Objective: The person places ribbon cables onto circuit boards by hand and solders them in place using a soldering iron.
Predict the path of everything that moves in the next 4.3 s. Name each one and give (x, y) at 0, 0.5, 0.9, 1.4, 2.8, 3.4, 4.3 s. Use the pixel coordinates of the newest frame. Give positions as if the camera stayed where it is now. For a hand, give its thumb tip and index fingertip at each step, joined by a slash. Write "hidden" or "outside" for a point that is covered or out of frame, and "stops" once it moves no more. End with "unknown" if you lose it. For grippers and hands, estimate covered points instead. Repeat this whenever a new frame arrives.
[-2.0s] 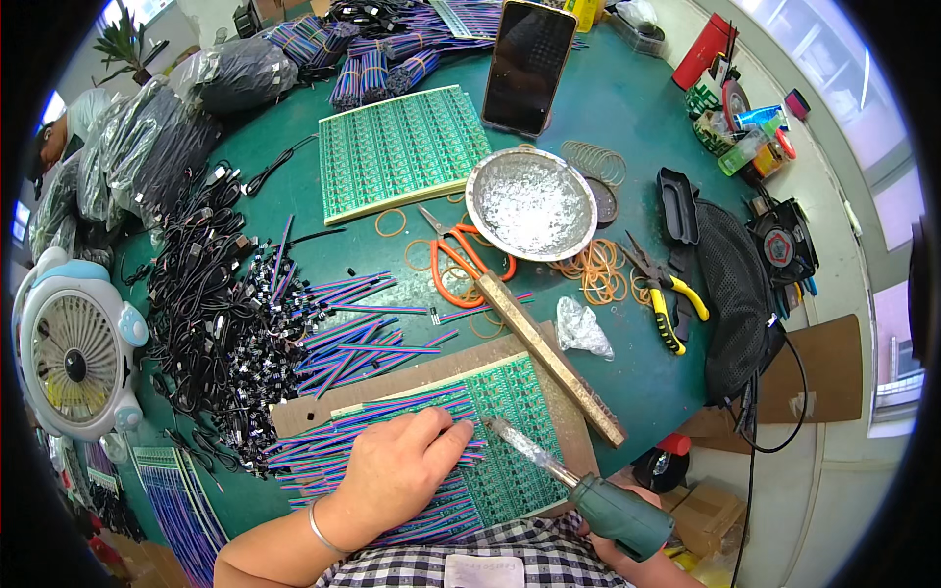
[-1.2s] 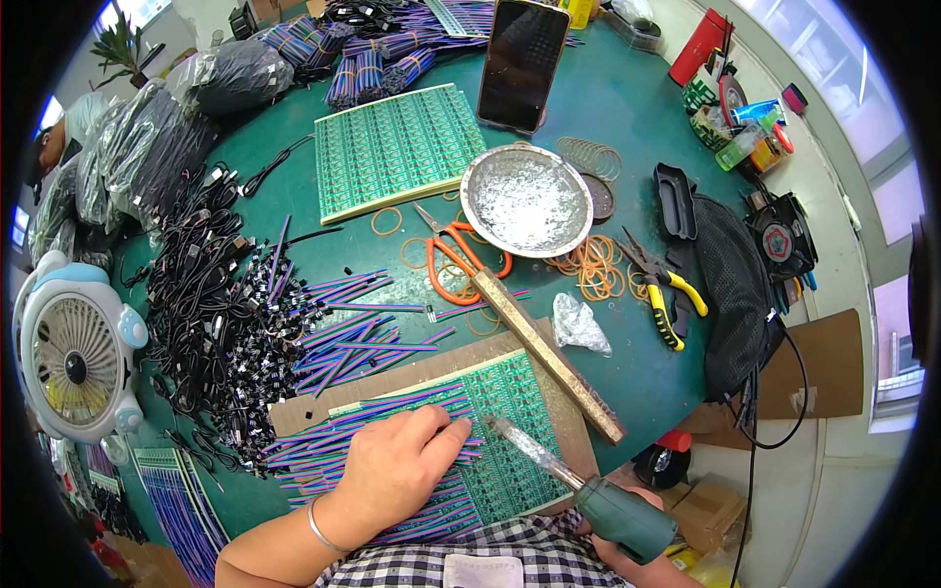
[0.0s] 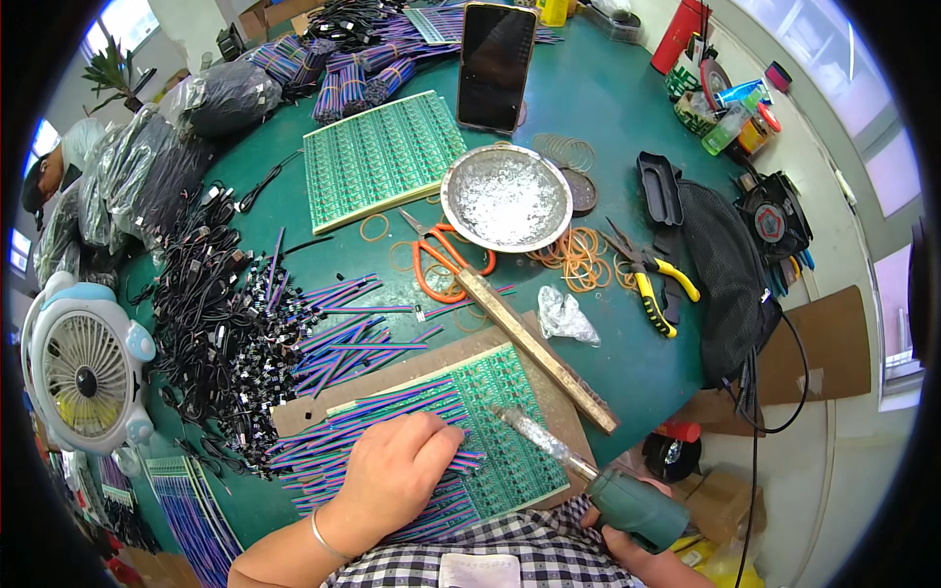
green soldering iron: (613, 491) (596, 492) (597, 494) (592, 492) (594, 497) (616, 483) (615, 472)
bunch of blue-purple ribbon cables: (465, 460) (470, 461) (471, 461) (472, 459) (471, 458) (465, 459) (436, 470)
left hand: (440, 456)/(458, 437) (445, 456)/(462, 434) (446, 454)/(462, 434) (444, 457)/(462, 434) (450, 454)/(462, 434) (446, 457)/(460, 436) (461, 466)/(465, 455)
right hand: (610, 514)/(606, 490) (587, 518)/(587, 516) (588, 515)/(587, 509) (588, 518)/(585, 515) (590, 524)/(586, 521) (604, 519)/(597, 484) (605, 514)/(596, 478)

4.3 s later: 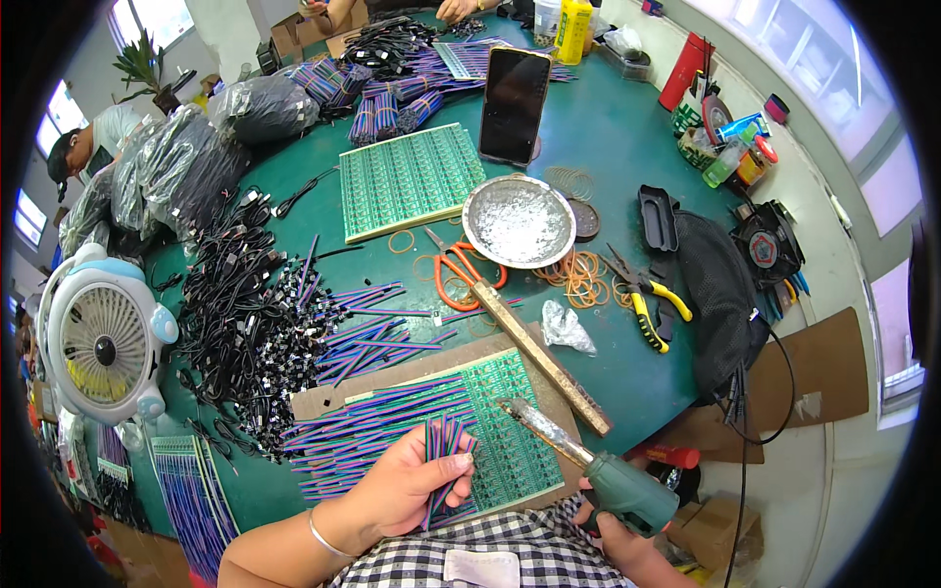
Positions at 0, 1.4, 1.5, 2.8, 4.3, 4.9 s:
green soldering iron: (609, 476) (591, 500) (596, 499) (589, 503) (622, 488) (616, 481)
bunch of blue-purple ribbon cables: (441, 457) (474, 459) (474, 459) (474, 461) (465, 458) (450, 468)
left hand: (465, 454)/(469, 446) (459, 457)/(470, 440) (459, 456)/(470, 439) (447, 465)/(469, 438) (442, 465)/(468, 439) (472, 465)/(485, 447)
right hand: (598, 515)/(591, 483) (586, 521)/(586, 519) (583, 524)/(584, 522) (586, 528)/(584, 524) (606, 524)/(599, 491) (606, 520)/(606, 479)

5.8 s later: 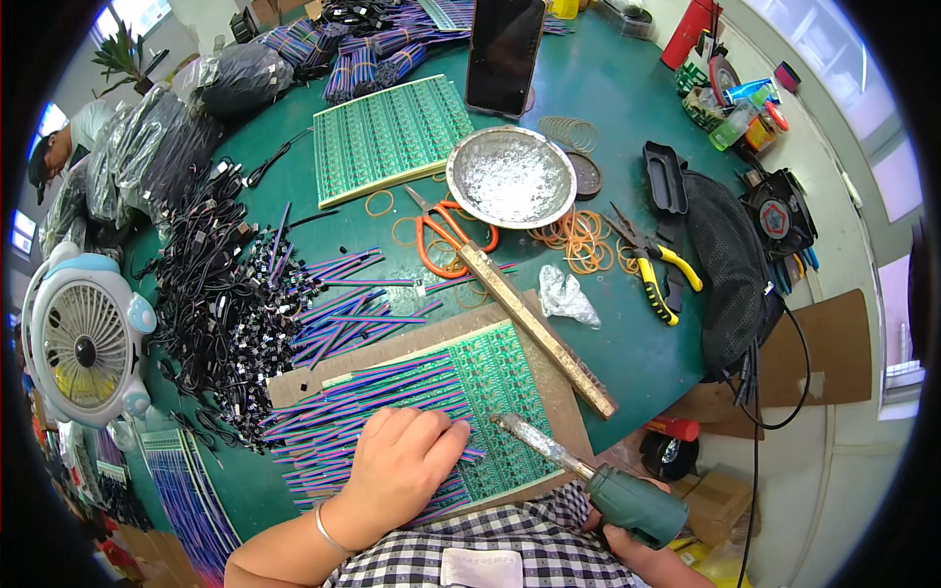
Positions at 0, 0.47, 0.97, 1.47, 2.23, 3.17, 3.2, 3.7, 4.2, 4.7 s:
bunch of blue-purple ribbon cables: (469, 454) (471, 454) (473, 455) (474, 456) (475, 459) (477, 461) (477, 460) (431, 482) (445, 454) (438, 451)
left hand: (450, 448)/(464, 433) (452, 443)/(465, 431) (454, 447)/(467, 432) (455, 445)/(467, 430) (455, 447)/(466, 432) (459, 450)/(467, 431) (458, 450)/(467, 431) (436, 468)/(451, 438) (463, 455)/(480, 433) (455, 459)/(463, 437)
right hand: (601, 527)/(597, 498) (590, 523)/(589, 515) (593, 519)/(590, 511) (596, 518)/(592, 507) (593, 520)/(591, 513) (595, 521)/(591, 516) (595, 522)/(591, 517) (606, 519)/(598, 499) (607, 520)/(604, 489) (602, 529)/(605, 494)

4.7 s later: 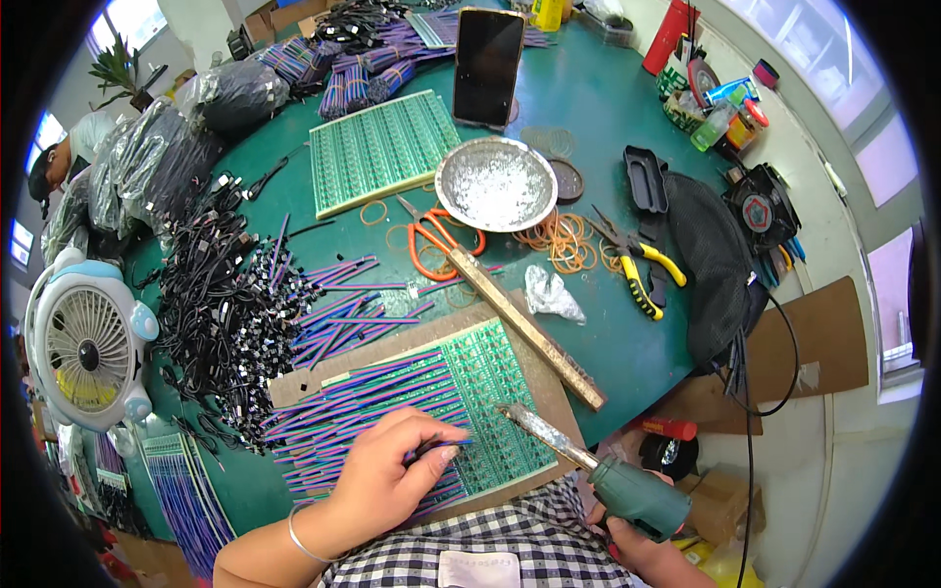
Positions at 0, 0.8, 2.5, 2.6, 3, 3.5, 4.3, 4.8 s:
green soldering iron: (613, 479) (597, 496) (591, 497) (588, 495) (591, 499) (594, 502) (605, 492) (607, 483)
bunch of blue-purple ribbon cables: (432, 448) (468, 469) hidden (467, 469) (467, 470) (467, 472) (468, 473) (395, 472)
right hand: (598, 524)/(600, 490) (591, 528)/(590, 516) (593, 525)/(590, 509) (591, 526)/(589, 509) (589, 531)/(586, 516) (591, 528)/(588, 516) (593, 529)/(598, 505) (605, 519)/(611, 485)

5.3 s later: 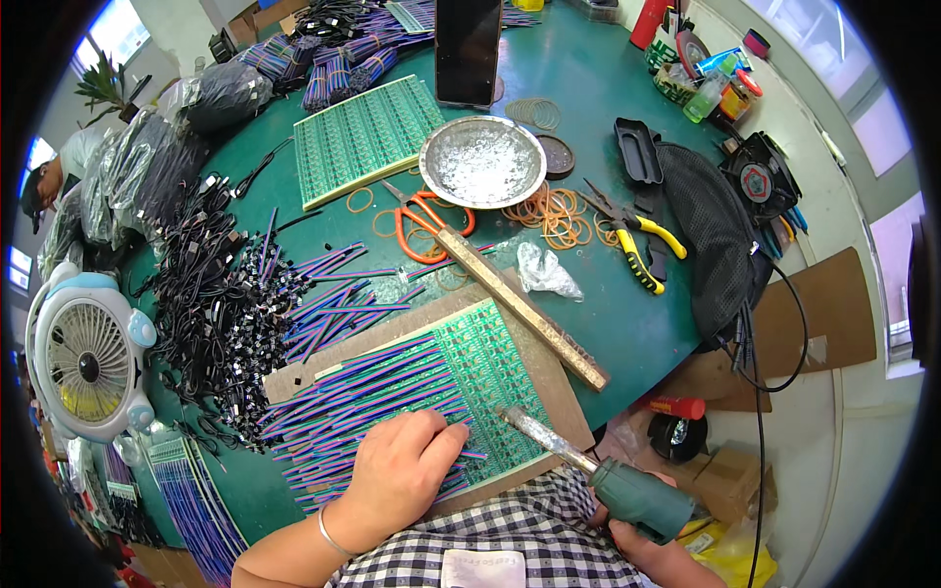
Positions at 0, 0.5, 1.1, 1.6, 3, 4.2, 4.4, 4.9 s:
green soldering iron: (615, 482) (608, 487) (597, 491) (602, 492) (596, 493) (601, 496) (597, 495) (600, 488)
right hand: (608, 521)/(611, 496) (601, 523)/(601, 509) (596, 523)/(594, 504) stops

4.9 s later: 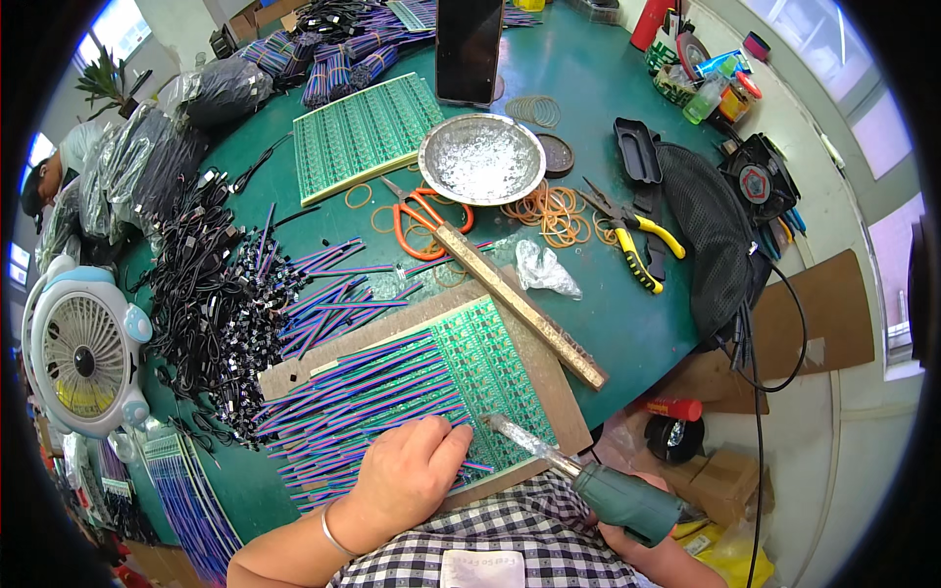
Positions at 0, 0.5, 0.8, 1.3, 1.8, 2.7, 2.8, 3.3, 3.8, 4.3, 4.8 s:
green soldering iron: (597, 487) (616, 479) (623, 470) (630, 475) (616, 487) (612, 497) (610, 496) (599, 497) (600, 498) (599, 502) (631, 476)
bunch of blue-purple ribbon cables: (470, 467) (469, 468) (467, 462) (442, 478) (454, 480) hidden hidden hidden hidden hidden (451, 471)
left hand: (448, 460)/(464, 435) (446, 461)/(464, 434) (445, 462)/(464, 434) (461, 472)/(450, 453) (455, 465)/(465, 450) stops
right hand: (592, 518)/(590, 503) (596, 518)/(594, 496) (602, 508)/(602, 482) (617, 513)/(614, 482) (611, 524)/(608, 495) (605, 528)/(606, 509) (604, 528)/(605, 509) (601, 528)/(600, 509) (603, 527)/(603, 508) (600, 531)/(601, 509) (616, 519)/(609, 484)

